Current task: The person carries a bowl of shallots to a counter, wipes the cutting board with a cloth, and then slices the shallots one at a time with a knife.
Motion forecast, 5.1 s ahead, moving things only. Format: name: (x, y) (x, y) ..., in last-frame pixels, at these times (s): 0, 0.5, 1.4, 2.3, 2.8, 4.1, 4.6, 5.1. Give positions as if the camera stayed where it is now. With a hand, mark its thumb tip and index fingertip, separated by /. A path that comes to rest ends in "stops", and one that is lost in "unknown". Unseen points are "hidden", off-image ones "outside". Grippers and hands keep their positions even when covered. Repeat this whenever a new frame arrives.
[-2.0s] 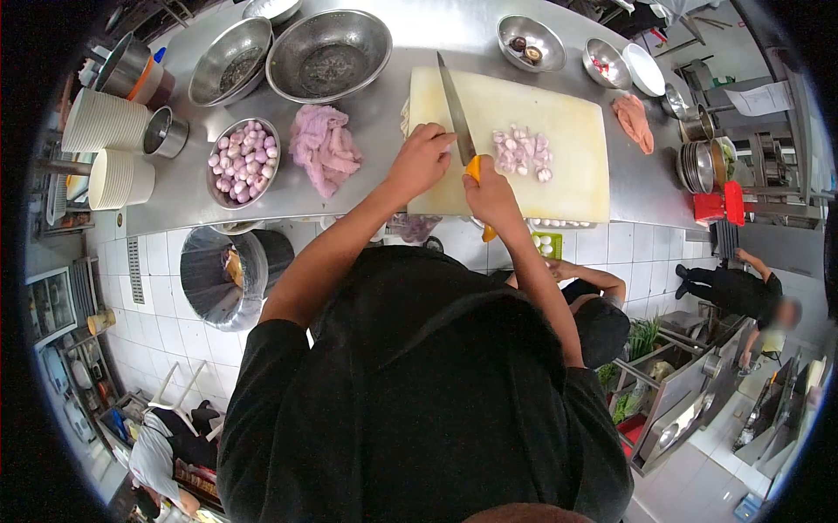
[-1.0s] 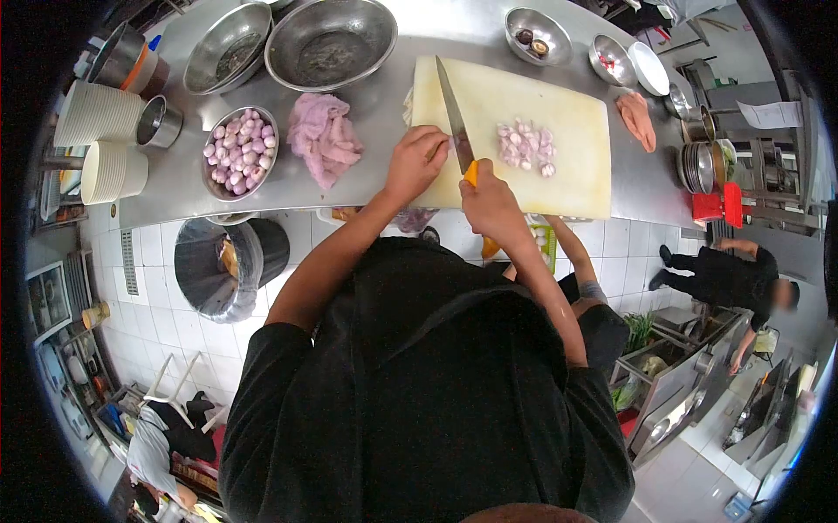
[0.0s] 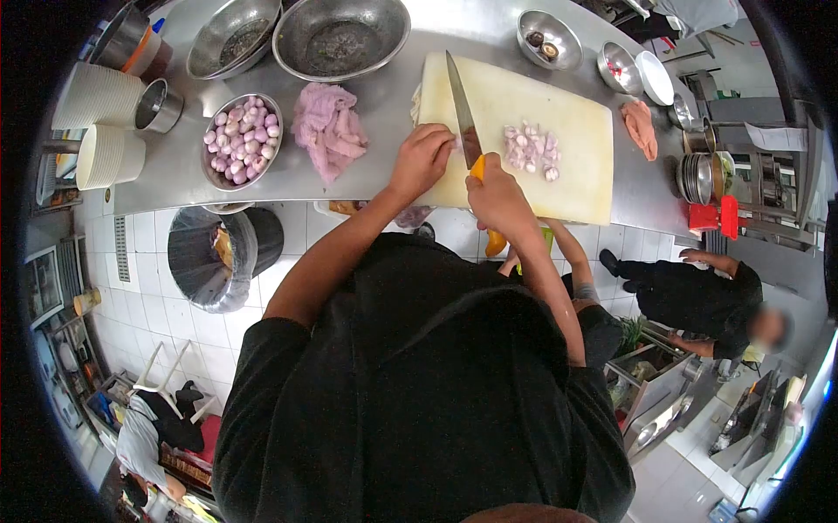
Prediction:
peeled shallot: (456, 141) (455, 141) (457, 145) (468, 150) stops
left hand: (451, 144)/(452, 137) (451, 146)/(451, 138) (452, 149)/(451, 141) (463, 146)/(463, 150) stops
right hand: (471, 182)/(484, 175) (472, 176)/(484, 169) (463, 171)/(475, 160) (478, 182)/(489, 176) (469, 167)/(482, 159) (470, 167)/(480, 159) (479, 180)/(488, 175) (474, 176)/(485, 172)

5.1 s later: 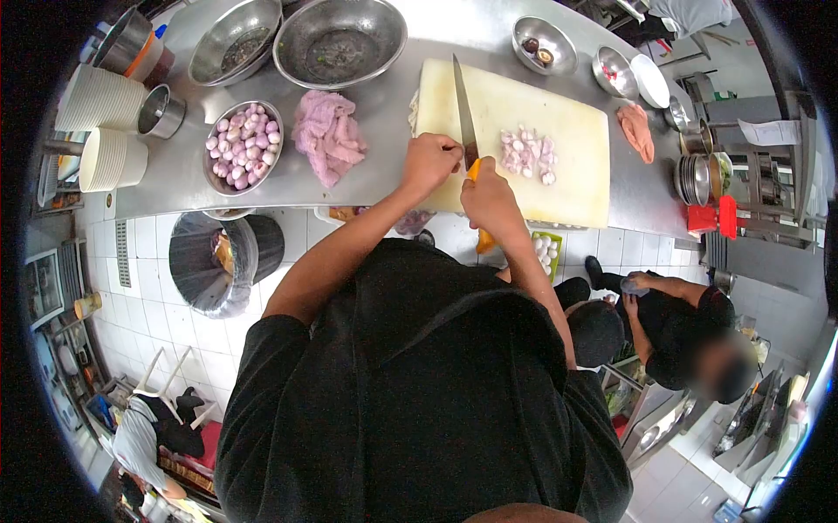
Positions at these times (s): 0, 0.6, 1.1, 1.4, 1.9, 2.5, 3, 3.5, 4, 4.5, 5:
chef's knife with orange handle: (470, 149) (468, 148) (466, 144) (492, 138) (515, 160) (477, 143) (479, 142) (479, 143) (477, 145) (475, 153) (473, 144)
peeled shallot: hidden hidden hidden hidden hidden hidden hidden (270, 116) (453, 144) stops
left hand: (458, 151)/(458, 154) (452, 145)/(453, 148) (463, 148)/(460, 146) (461, 152)/(463, 144) (346, 158)/(346, 146) (254, 150)/(253, 130) (264, 138)/(262, 120) (274, 125)/(274, 108) (455, 149)/(459, 137) (455, 142)/(454, 138) (456, 141)/(452, 136)
right hand: (470, 181)/(481, 176) (469, 179)/(479, 174) (465, 175)/(475, 170) (486, 172)/(494, 168) (510, 186)/(517, 184) (476, 176)/(486, 164) (479, 181)/(490, 159) (477, 182)/(491, 161) (478, 179)/(489, 162) (479, 183)/(491, 174) (475, 174)/(489, 168)

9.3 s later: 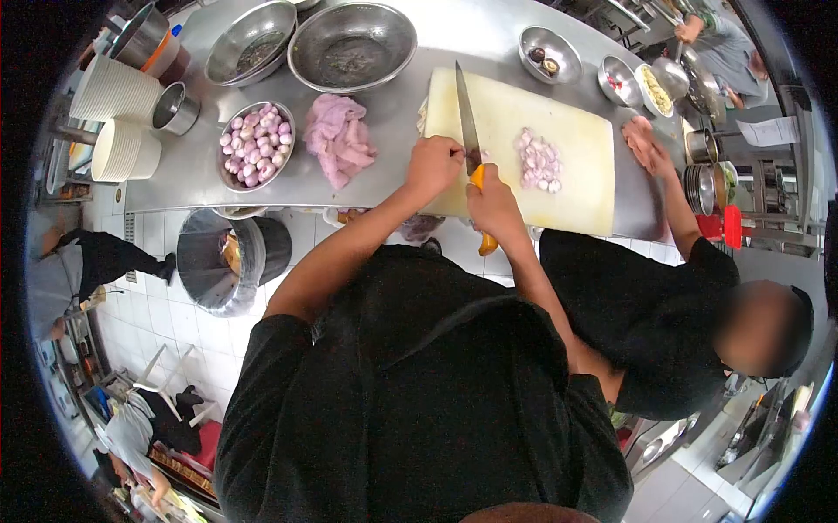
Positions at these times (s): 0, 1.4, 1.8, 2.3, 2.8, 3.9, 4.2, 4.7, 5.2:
chef's knife with orange handle: (473, 153) (470, 155) (474, 157) (474, 155) (472, 159) (486, 160) (525, 163) (499, 156) (493, 150)
peeled shallot: hidden hidden hidden hidden hidden hidden hidden (247, 128) (471, 152)
left hand: (461, 154)/(460, 152) (458, 151)/(459, 156) (458, 152)/(458, 156) (458, 151)/(459, 156) (457, 151)/(459, 155) (393, 162)/(394, 152) (267, 144)/(259, 132) (251, 134)/(245, 124) (468, 158)/(470, 148)
right hand: (473, 185)/(483, 181) (468, 187)/(479, 183) (476, 195)/(485, 188) (477, 190)/(486, 182) (474, 193)/(482, 188) (483, 190)/(489, 183) (520, 189)/(526, 183) (496, 185)/(504, 174) (491, 182)/(502, 171)

